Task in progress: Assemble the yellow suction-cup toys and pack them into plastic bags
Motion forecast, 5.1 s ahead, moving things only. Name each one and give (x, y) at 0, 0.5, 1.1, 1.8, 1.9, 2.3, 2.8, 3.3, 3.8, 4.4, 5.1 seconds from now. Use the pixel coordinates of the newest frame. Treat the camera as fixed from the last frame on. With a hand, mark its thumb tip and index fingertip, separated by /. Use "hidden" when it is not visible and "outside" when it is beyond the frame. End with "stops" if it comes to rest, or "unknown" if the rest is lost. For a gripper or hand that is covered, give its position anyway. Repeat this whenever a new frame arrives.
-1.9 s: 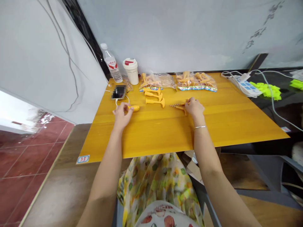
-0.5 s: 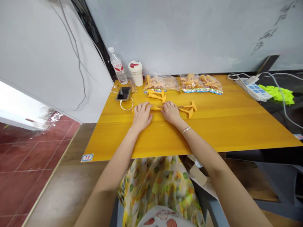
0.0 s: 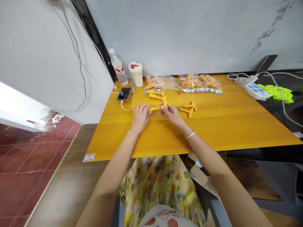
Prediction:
yellow T-handle corkscrew: (163, 107) (164, 107) (189, 117) (184, 116) (189, 120) stops
yellow T-handle corkscrew: (162, 98) (162, 98) (162, 98) (162, 98) (162, 98) (160, 101) (162, 128) (168, 131) (179, 129) (185, 126) (186, 131)
yellow plastic sleeve: (151, 109) (142, 112) (146, 112) (140, 120) (140, 120) (138, 122) stops
yellow plastic sleeve: (152, 95) (152, 95) (152, 95) (152, 95) (152, 95) (152, 98) (152, 126) (153, 129) (143, 123) (142, 124) hidden
left hand: (150, 112)/(151, 107) (135, 104)/(138, 111) (147, 114)/(146, 111) (140, 123)/(141, 114) (140, 123)/(141, 113) (142, 123)/(142, 114) (146, 126)/(151, 120) (153, 131)/(153, 125) (141, 123)/(140, 121) (145, 126)/(143, 123) (150, 127)/(148, 125)
right hand: (161, 105)/(160, 104) (166, 106)/(164, 106) (190, 112)/(192, 111) (181, 111)/(182, 106) (170, 107)/(170, 103) (159, 101)/(158, 101) (159, 129)/(158, 124) (165, 130)/(167, 122) (182, 132)/(176, 131) (191, 131)/(181, 124) (163, 108)/(160, 98)

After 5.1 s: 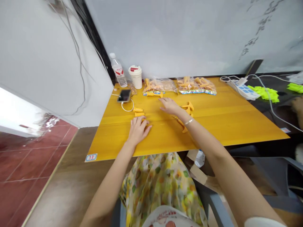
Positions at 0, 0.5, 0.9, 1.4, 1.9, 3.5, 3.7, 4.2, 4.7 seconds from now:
yellow T-handle corkscrew: (159, 95) (156, 103) (167, 141) (181, 131) (184, 98) stops
yellow plastic sleeve: (151, 94) (148, 100) (157, 139) (134, 133) (123, 124) (139, 105) stops
left hand: (150, 126)/(148, 124) (149, 124)/(146, 121) (154, 136)/(157, 132) (136, 132)/(133, 131) (126, 125)/(121, 123) (150, 120)/(156, 113) (154, 126)/(156, 118) (142, 122)/(137, 110) (144, 124)/(138, 112)
right hand: (162, 108)/(159, 100) (155, 103)/(155, 102) (163, 142)/(161, 138) (180, 130)/(175, 128) (182, 100)/(180, 100) unknown

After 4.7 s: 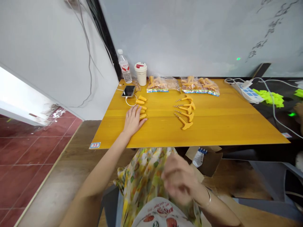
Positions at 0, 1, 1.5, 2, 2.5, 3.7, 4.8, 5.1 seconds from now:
left hand: (146, 119)/(142, 107) (147, 120)/(143, 109) (147, 119)/(143, 109) (147, 119)/(144, 109) (147, 119)/(144, 109) (158, 128)/(159, 119) (141, 121)/(140, 114) (142, 122)/(142, 118)
right hand: (161, 169)/(158, 170) (182, 121)/(184, 114) (186, 113)/(188, 108) (184, 111)/(186, 106) (179, 120)/(182, 111) (161, 131)/(159, 122) (190, 126)/(190, 121) (189, 129)/(190, 123)

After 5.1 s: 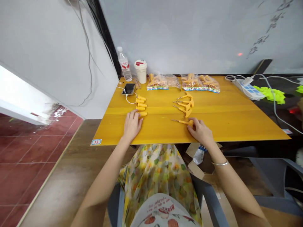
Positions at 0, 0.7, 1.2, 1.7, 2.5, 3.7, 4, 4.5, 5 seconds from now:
yellow T-handle corkscrew: (187, 123) (174, 100) (173, 103) (168, 107) (168, 111) (167, 108) (167, 110) stops
yellow plastic sleeve: (143, 114) (148, 109) (152, 105) (155, 107) (155, 110) stops
right hand: (188, 125)/(189, 120) (175, 102)/(174, 99) (174, 104)/(173, 101) (168, 110)/(167, 105) (171, 104)/(167, 108) (166, 109)/(167, 102) (166, 110)/(166, 108) (170, 104)/(167, 106) (163, 112)/(166, 109)

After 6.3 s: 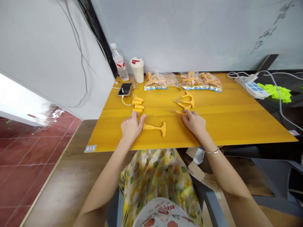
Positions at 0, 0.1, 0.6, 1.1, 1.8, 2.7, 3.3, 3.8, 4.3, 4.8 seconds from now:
yellow T-handle corkscrew: (182, 113) (180, 109) (166, 97) (168, 98) (169, 98) (167, 99) (169, 98) (164, 103) (166, 106) (165, 103)
yellow plastic sleeve: (138, 110) (138, 110) (147, 95) (147, 97) (148, 98) (150, 100) (147, 98) (149, 100) (151, 104) (150, 103)
left hand: (145, 115)/(139, 115) (141, 112)/(137, 110) (144, 101)/(145, 97) (146, 100)/(146, 97) (147, 101)/(148, 98) (149, 102)/(149, 99) (147, 100)/(146, 97) (151, 102)/(149, 99) (152, 105)/(152, 103) (154, 105)/(152, 102)
right hand: (183, 115)/(184, 112) (181, 112)/(181, 109) (167, 99)/(167, 96) (169, 99)/(168, 96) (170, 99)/(169, 96) (169, 100)/(168, 97) (170, 99)/(169, 96) (163, 108)/(163, 98) (166, 96)/(165, 109) (161, 107)/(163, 95)

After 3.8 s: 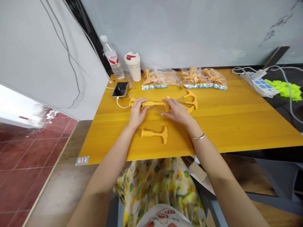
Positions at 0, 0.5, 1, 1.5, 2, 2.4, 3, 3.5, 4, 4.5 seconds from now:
yellow T-handle corkscrew: (189, 109) (189, 109) (189, 109) (189, 109) (189, 109) (189, 109) (189, 109) (189, 109) (189, 109) (185, 105)
yellow T-handle corkscrew: (164, 104) (166, 108) (165, 105) (165, 108) (164, 106) (164, 105) (164, 108) (164, 114) (163, 123) (162, 122)
yellow plastic sleeve: (148, 103) (150, 108) (148, 106) (149, 109) (150, 108) (148, 107) (149, 108) (149, 113) (150, 123) (150, 125)
left hand: (149, 106)/(148, 102) (151, 109)/(150, 106) (153, 109)/(150, 105) (154, 112)/(151, 107) (154, 110)/(151, 106) (153, 110)/(149, 106) (153, 110)/(151, 108) (155, 115)/(152, 113) (156, 124)/(152, 123) (138, 114)/(139, 108)
right hand: (163, 112)/(163, 101) (167, 99)/(166, 113) (161, 112)/(163, 97) (166, 100)/(166, 116) unknown

